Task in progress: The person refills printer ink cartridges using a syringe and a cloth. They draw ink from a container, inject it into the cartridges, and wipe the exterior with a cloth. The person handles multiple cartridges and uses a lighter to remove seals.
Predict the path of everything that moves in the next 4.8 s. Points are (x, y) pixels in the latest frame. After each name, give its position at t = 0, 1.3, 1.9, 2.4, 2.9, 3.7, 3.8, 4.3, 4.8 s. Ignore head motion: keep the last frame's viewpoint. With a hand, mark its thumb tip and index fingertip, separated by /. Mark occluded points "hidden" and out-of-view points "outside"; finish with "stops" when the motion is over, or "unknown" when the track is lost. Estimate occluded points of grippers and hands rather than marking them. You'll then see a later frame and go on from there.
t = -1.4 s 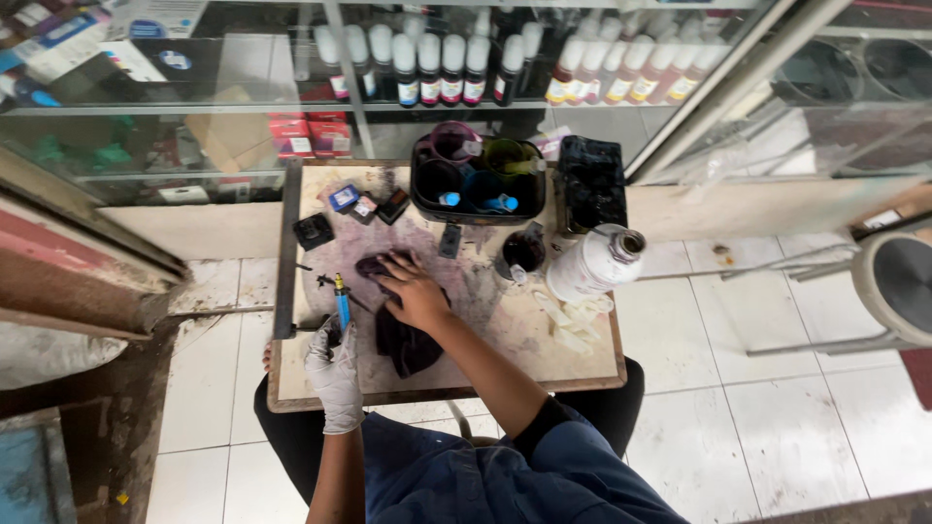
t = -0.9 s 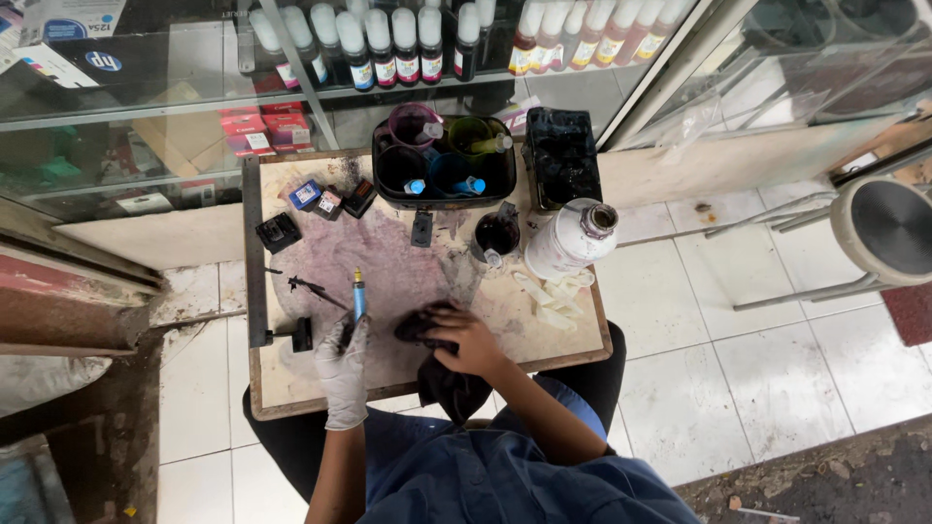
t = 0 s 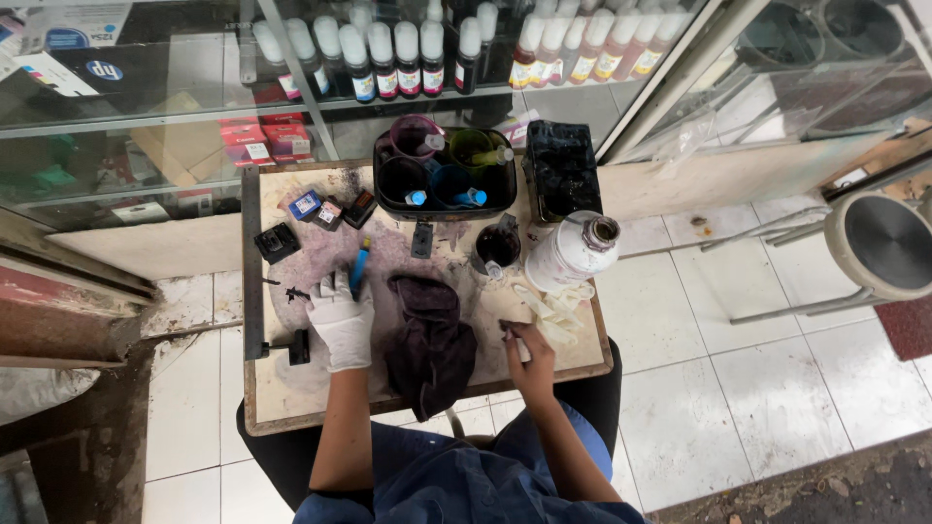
blue lighter: (358, 268) (379, 278) stops
black ink cartridge with white label: (329, 214) hidden (351, 257) (390, 315) (445, 310) (441, 330) (442, 331) (450, 331) (436, 324)
ink-stained clear syringe: (494, 265) (516, 277) (519, 276) (501, 270) stops
left hand: (365, 284)/(341, 270) (345, 237)/(335, 199) (376, 277)/(342, 238) (384, 326)/(397, 295) (458, 332)/(427, 287) (450, 339)/(436, 303) (452, 342)/(437, 304) (464, 370)/(445, 309) (454, 327)/(441, 306)
right hand: (510, 334)/(505, 327) (527, 291)/(532, 278) (525, 289)/(529, 275) (527, 298)/(551, 272) (456, 334)/(474, 280) (464, 331)/(462, 301) (463, 332)/(460, 303) (459, 337)/(461, 293) (446, 356)/(455, 304)

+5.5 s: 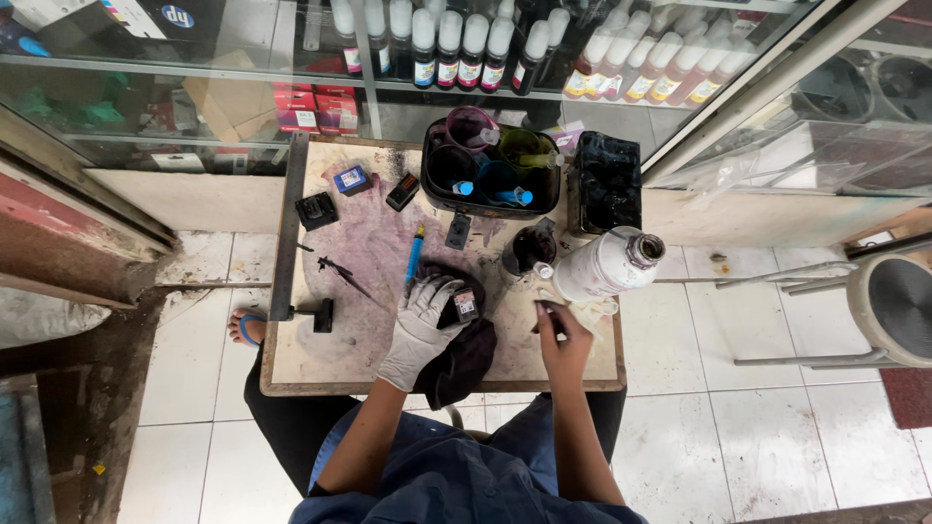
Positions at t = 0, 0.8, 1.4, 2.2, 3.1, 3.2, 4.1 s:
ink-stained clear syringe: (540, 266) (556, 280) (551, 286) (551, 293) (525, 327) (527, 328) (553, 341)
left hand: (465, 327)/(458, 280) (466, 322)/(452, 280) (549, 260)/(548, 273) (547, 258)/(539, 270) (523, 288)/(517, 299) (511, 302)/(510, 298) (479, 314)/(462, 279)
right hand: (538, 308)/(536, 302) (550, 290)/(563, 277) (547, 293)/(562, 293) (550, 302)/(567, 303) (558, 373)/(536, 323) (561, 378)/(541, 329) (626, 390)/(573, 345)

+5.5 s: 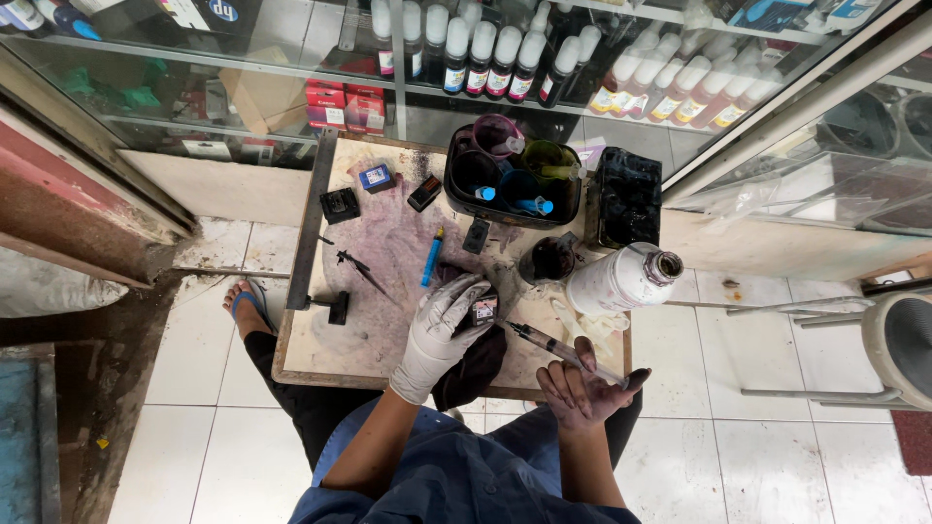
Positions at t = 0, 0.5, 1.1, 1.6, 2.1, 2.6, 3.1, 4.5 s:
dark purple cloth: (472, 358) (472, 358) (472, 358) (472, 358) (472, 358) (472, 358) (472, 358) (455, 343)
black ink cartridge with white label: (484, 309) (484, 312) (484, 312) (484, 313) (472, 309) (442, 310) (437, 310) (444, 333)
ink-stained clear syringe: (558, 348) (556, 347) (554, 349) (554, 348) (569, 344) (517, 323) (526, 298) (526, 295)
left hand: (491, 316)/(483, 287) (490, 319)/(484, 289) (492, 320)/(484, 289) (491, 321)/(485, 289) (483, 318)/(469, 285) (455, 325)/(432, 280) (451, 327)/(431, 283) (456, 340)/(448, 304)
right hand: (649, 377)/(590, 374) (640, 368)/(592, 373) (634, 371)/(589, 375) (621, 362)/(592, 374) (639, 367)/(601, 386) (508, 348)/(513, 318) (517, 335)/(524, 306) (467, 321)/(470, 299)

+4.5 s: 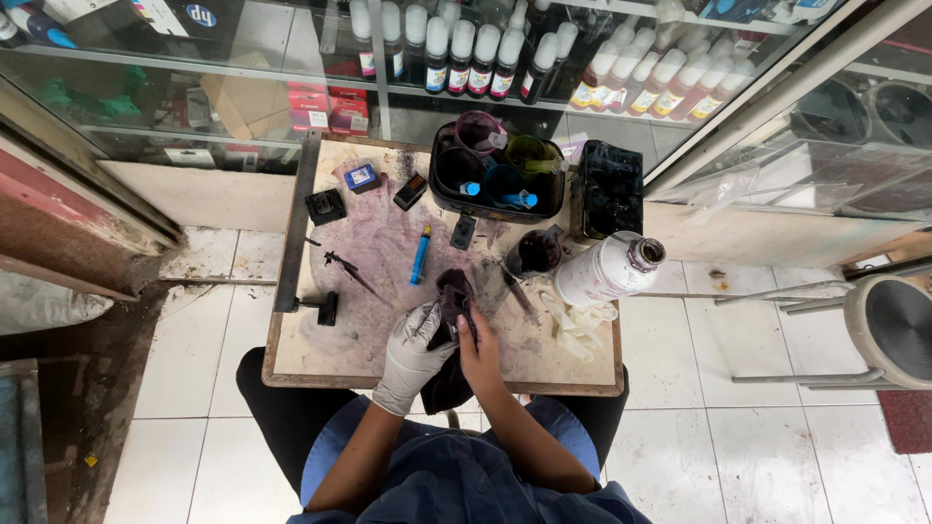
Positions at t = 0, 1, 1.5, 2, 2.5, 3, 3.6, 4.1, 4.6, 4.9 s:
dark purple cloth: (451, 338) (460, 345) (478, 326) (523, 331) (531, 350) stops
black ink cartridge with white label: (440, 332) (453, 328) (408, 312) (410, 307) (423, 310) (440, 311) (438, 317) (439, 308) stops
ink-stained clear syringe: (517, 290) (517, 290) (517, 290) (517, 290) (521, 293) (524, 296) (568, 292) (552, 286) stops
left hand: (452, 338)/(442, 303) (464, 340)/(448, 302) (431, 331)/(405, 295) (425, 333)/(405, 295) (439, 329)/(424, 293) (444, 304)/(434, 277) (467, 320)/(455, 307) (551, 263)/(539, 275) stops
right hand: (462, 319)/(464, 297) (463, 312)/(465, 301) (437, 369)/(456, 311) (528, 375)/(516, 359) (535, 305)/(539, 285) (528, 308)/(539, 293) (566, 297)/(574, 287) (540, 294)/(562, 280) (548, 299)/(556, 290) (548, 297)/(553, 292)

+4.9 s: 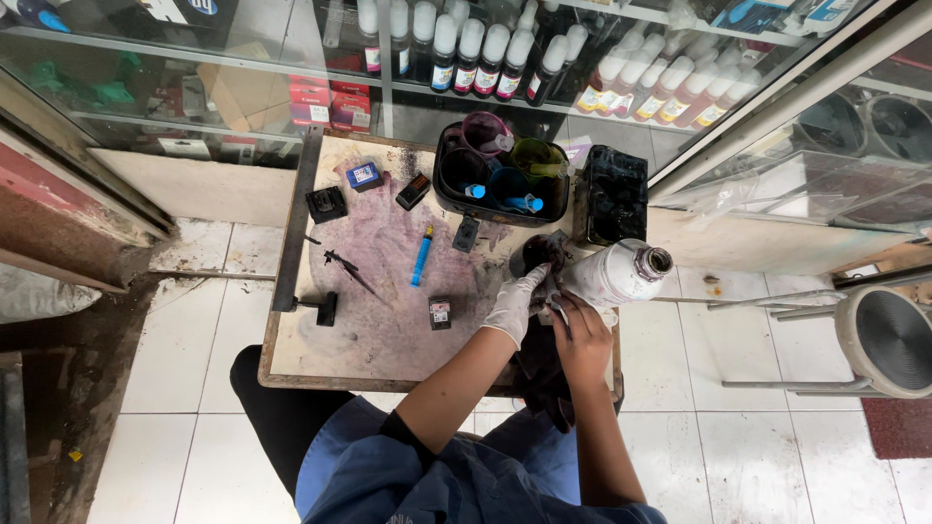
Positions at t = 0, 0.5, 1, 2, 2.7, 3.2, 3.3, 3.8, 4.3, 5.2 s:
black ink cartridge with white label: (440, 313) (440, 313) (440, 313) (440, 313) (448, 330) stops
ink-stained clear syringe: (553, 298) (554, 300) (557, 304) (583, 332) (536, 356) (526, 365) stops
left hand: (553, 264)/(541, 277) (550, 265)/(539, 275) (552, 264)/(542, 273) (463, 341)/(435, 283) (465, 340)/(447, 310) (465, 340)/(449, 310) (464, 341)/(450, 311) (463, 338)/(452, 310) (458, 330)/(449, 306) (465, 338)/(447, 307)
right hand: (551, 306)/(556, 301) (552, 307)/(560, 303) (556, 317)/(565, 315) (639, 370)/(600, 326) (604, 362)/(552, 355) (599, 366)/(550, 364) (599, 366)/(547, 365) (595, 367)/(553, 364) (592, 368)/(549, 365) (582, 379)/(546, 373)

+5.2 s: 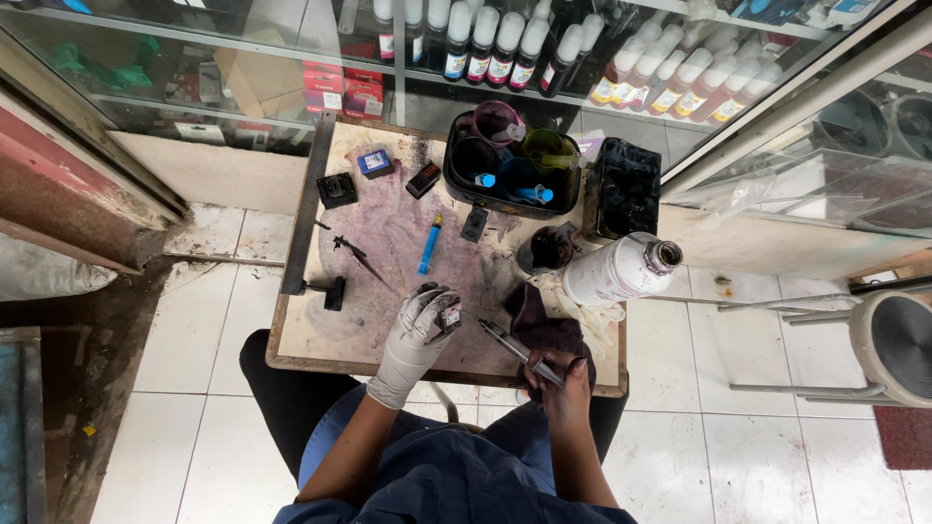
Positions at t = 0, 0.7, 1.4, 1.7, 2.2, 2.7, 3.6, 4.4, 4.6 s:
ink-stained clear syringe: (520, 351) (518, 350) (517, 351) (515, 351) (516, 351) (519, 354) (521, 354) (533, 351) (573, 303)
left hand: (465, 318)/(448, 287) (459, 324)/(456, 293) (454, 313)/(447, 289) (463, 323)/(453, 297) (459, 317)/(446, 288) (457, 317)/(446, 289) (455, 314)/(450, 287) (463, 334)/(457, 304) (463, 316)/(441, 275)
right hand: (582, 365)/(546, 357) (579, 362)/(543, 355) (577, 368)/(543, 359) (577, 367)/(542, 359) (577, 365)/(543, 357) (577, 362)/(532, 374) (576, 360)/(532, 372) (589, 352)/(550, 370) (568, 322)/(576, 320)

